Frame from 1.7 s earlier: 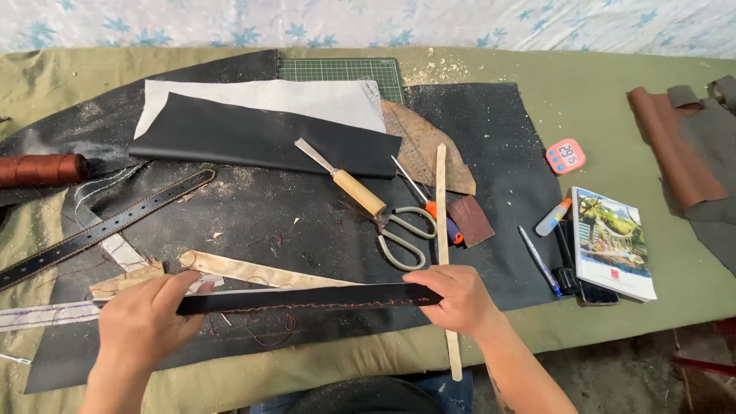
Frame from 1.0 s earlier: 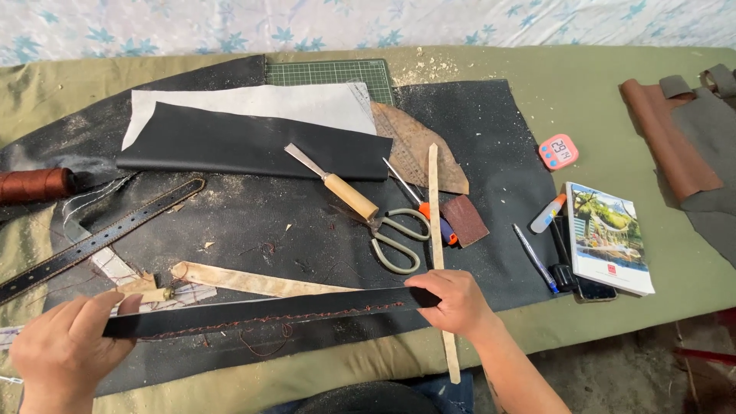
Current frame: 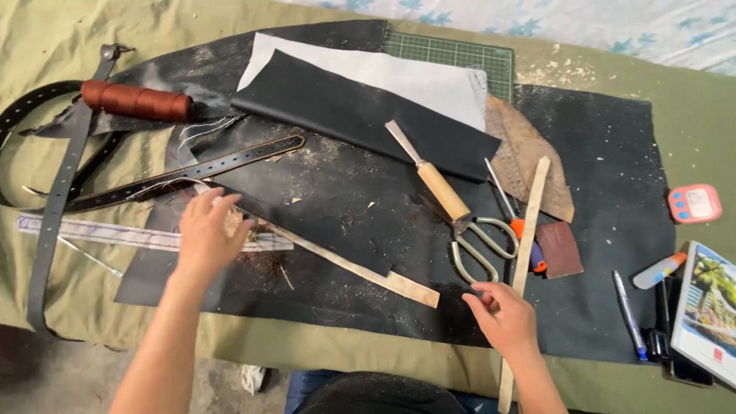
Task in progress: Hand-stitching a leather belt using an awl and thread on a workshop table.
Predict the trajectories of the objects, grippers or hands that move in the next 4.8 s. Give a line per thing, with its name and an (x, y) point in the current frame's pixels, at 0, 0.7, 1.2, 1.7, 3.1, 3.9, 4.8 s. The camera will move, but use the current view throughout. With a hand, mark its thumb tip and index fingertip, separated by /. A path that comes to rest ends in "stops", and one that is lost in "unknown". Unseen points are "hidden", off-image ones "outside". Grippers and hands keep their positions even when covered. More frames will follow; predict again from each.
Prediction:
black leather strap with red stitching: (287, 223) (287, 223) (287, 223) (287, 223) (287, 223) (327, 264) (457, 270)
wide beige pointed strip: (339, 261) (339, 261) (342, 260) (343, 258) (509, 207) (511, 214) (511, 214)
left hand: (250, 222)/(238, 197) (298, 250)/(297, 230) (304, 252)/(297, 228) (394, 285)/(399, 264) (257, 235)/(261, 223) (374, 280)/(371, 281) (264, 202)/(262, 189)
right hand: (468, 299)/(472, 290) (429, 290)/(434, 285) (431, 294)/(434, 287) (425, 301)/(435, 284) (542, 275)/(556, 262) (424, 291)/(426, 284) (591, 280)/(595, 279)

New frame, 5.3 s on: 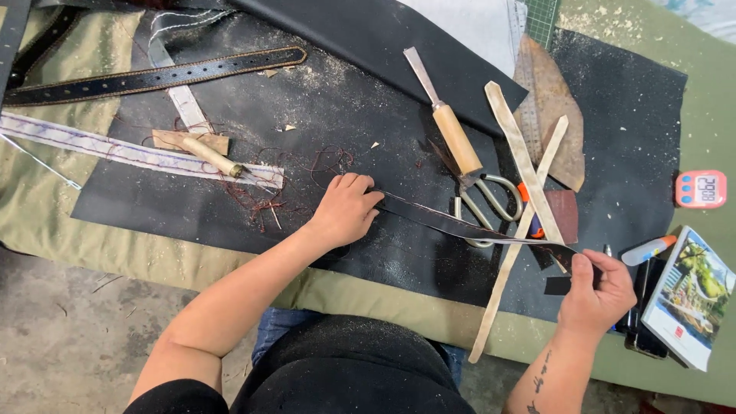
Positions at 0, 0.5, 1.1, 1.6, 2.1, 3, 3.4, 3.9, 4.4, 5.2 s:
black leather strap with red stitching: (474, 233) (473, 239) (472, 238) (486, 237) (488, 237) (460, 228) (465, 231) (444, 231) (455, 241) (486, 252)
wooden-handled awl: (214, 158) (214, 158) (214, 158) (214, 158) (214, 158) (214, 158) (214, 158) (214, 158) (211, 160) (451, 224)
left hand: (375, 211)/(381, 196) (365, 193)/(368, 196) (378, 224)/(383, 223) (378, 227)/(378, 232) (382, 226)/(385, 226) (363, 211)/(371, 217) (369, 210)/(372, 217) (372, 220)/(372, 223) (372, 223)/(358, 218) (376, 229)/(379, 232)
right hand: (583, 255)/(586, 253) (580, 251)/(581, 249) (486, 243)/(485, 244) (381, 235)/(384, 230) (392, 236)/(397, 233) (543, 272)/(546, 259) (587, 267)/(592, 262) (520, 231)/(522, 223) (212, 176)/(219, 158) (433, 221)/(435, 209)

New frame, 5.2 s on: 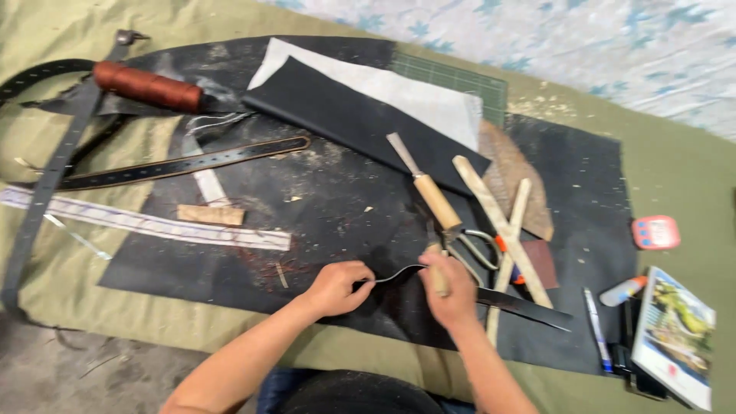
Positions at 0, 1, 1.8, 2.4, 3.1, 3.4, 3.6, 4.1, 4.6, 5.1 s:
black leather strap with red stitching: (466, 287) (463, 211) (452, 215) (451, 212) (452, 212) (452, 211) (453, 210) (456, 211) (454, 202) (452, 196)
wooden-handled awl: (437, 270) (509, 217) (386, 261) (386, 259) (384, 258) (384, 258) (387, 256) (391, 255) (397, 254) (400, 256)
left hand: (372, 281)/(375, 284) (386, 225)/(389, 226) (358, 214)/(367, 215) (357, 211)/(363, 211) (357, 214)/(364, 210) (360, 213)/(365, 211) (368, 211)/(373, 208) (375, 217)/(380, 216) (367, 207)/(364, 213) (386, 227)/(390, 218)
right hand: (422, 270)/(422, 259) (493, 207)/(507, 199) (386, 266)/(385, 246) (386, 263)/(385, 246) (384, 263)/(384, 245) (385, 264)/(387, 244) (385, 260)/(388, 238) (389, 258)/(394, 235) (394, 258)/(399, 240) (395, 259)/(402, 242)

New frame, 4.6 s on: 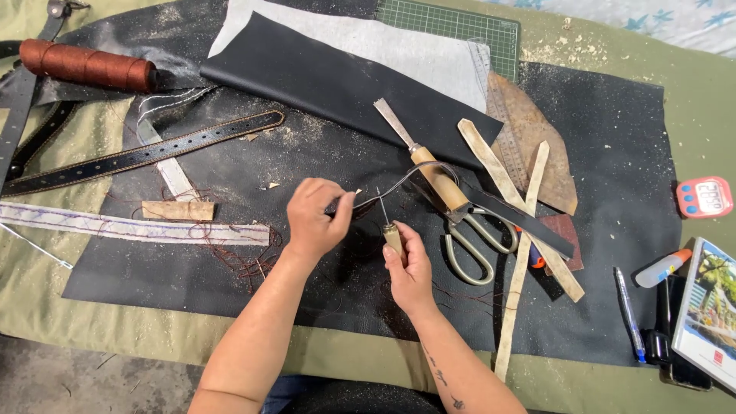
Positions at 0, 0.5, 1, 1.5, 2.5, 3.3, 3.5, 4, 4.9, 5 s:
black leather strap with red stitching: (455, 179) (454, 172) (450, 179) (449, 178) (447, 181) (446, 180) (446, 181) (445, 182) (445, 162) (443, 162)
wooden-handled awl: (393, 240) (396, 242) (386, 244) (385, 245) (383, 249) (380, 250) (380, 251) (380, 252) (389, 244) (390, 243)
left hand: (351, 191)/(347, 199) (375, 213)/(380, 202) (360, 197)/(367, 189) (359, 192)/(366, 189) (358, 191)/(361, 191) (362, 196)/(355, 184) (362, 196)/(355, 187) (357, 195)/(353, 188) (367, 213)/(364, 192) (367, 211)/(365, 194)
right hand: (388, 248)/(394, 225) (389, 249)/(397, 228) (381, 247)/(387, 224) (379, 252)/(384, 229) (376, 253)/(381, 230) (373, 253)/(377, 231) (374, 255)/(376, 233) (372, 256)/(373, 235) (385, 247)/(390, 227) (385, 247)/(390, 226)

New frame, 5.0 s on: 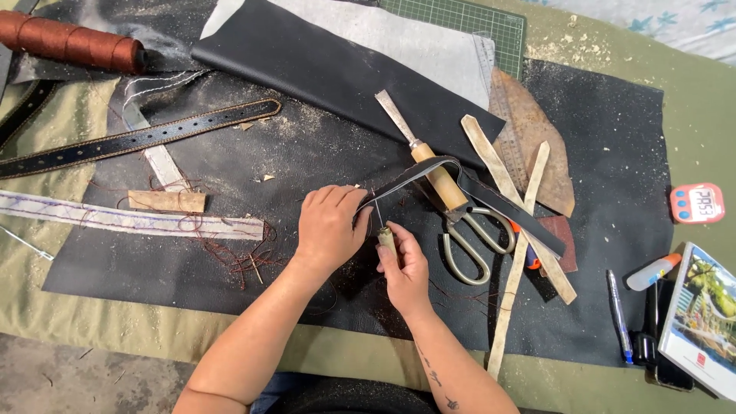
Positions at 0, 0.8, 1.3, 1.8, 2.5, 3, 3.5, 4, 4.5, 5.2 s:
black leather strap with red stitching: (446, 162) (448, 165) (449, 166) (449, 168) (451, 180) (453, 185) (453, 184) (453, 185) (453, 186) (453, 178)
wooden-handled awl: (388, 243) (385, 245) (385, 246) (387, 248) (385, 257) (389, 261) stops
left hand: (366, 209)/(364, 192) (368, 205)/(365, 196) (365, 205)/(368, 200) (363, 202)/(366, 199) (363, 207)/(368, 210) stops
right hand: (383, 247)/(389, 225) (379, 249)/(386, 226) (377, 251)/(386, 229) (378, 249)/(386, 228) (377, 259)/(385, 242) (377, 261)/(390, 241) (377, 260)/(388, 239) (375, 258)/(385, 238) (380, 259)/(388, 240) (382, 258)/(391, 237)

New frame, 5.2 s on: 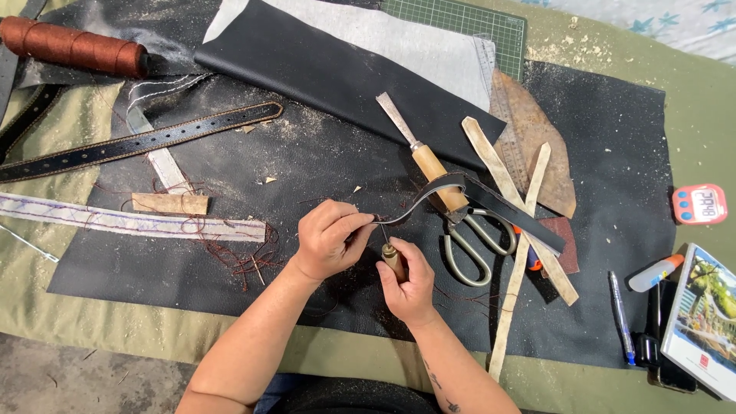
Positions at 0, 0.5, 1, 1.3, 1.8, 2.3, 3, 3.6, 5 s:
black leather strap with red stitching: (453, 181) (452, 181) (452, 183) (451, 185) (442, 176) (424, 155) stops
wooden-handled awl: (393, 260) (393, 259) (392, 260) (392, 260) (385, 263) (382, 258) (365, 271) stops
left hand: (368, 215)/(371, 215) (369, 215)/(373, 215) (366, 214)/(371, 215) (363, 210)/(368, 213) (352, 199)/(356, 204) (337, 189)/(341, 189) (345, 192)/(346, 184) (352, 206)/(355, 202) (341, 200)/(346, 197)
right hand: (382, 261)/(392, 240) (381, 261)/(390, 239) (380, 261)/(389, 241) (379, 260)/(385, 239) (382, 263)/(371, 241) (376, 263)/(378, 238) (358, 269)/(369, 248) (351, 220)/(357, 212) (377, 220)/(379, 216)

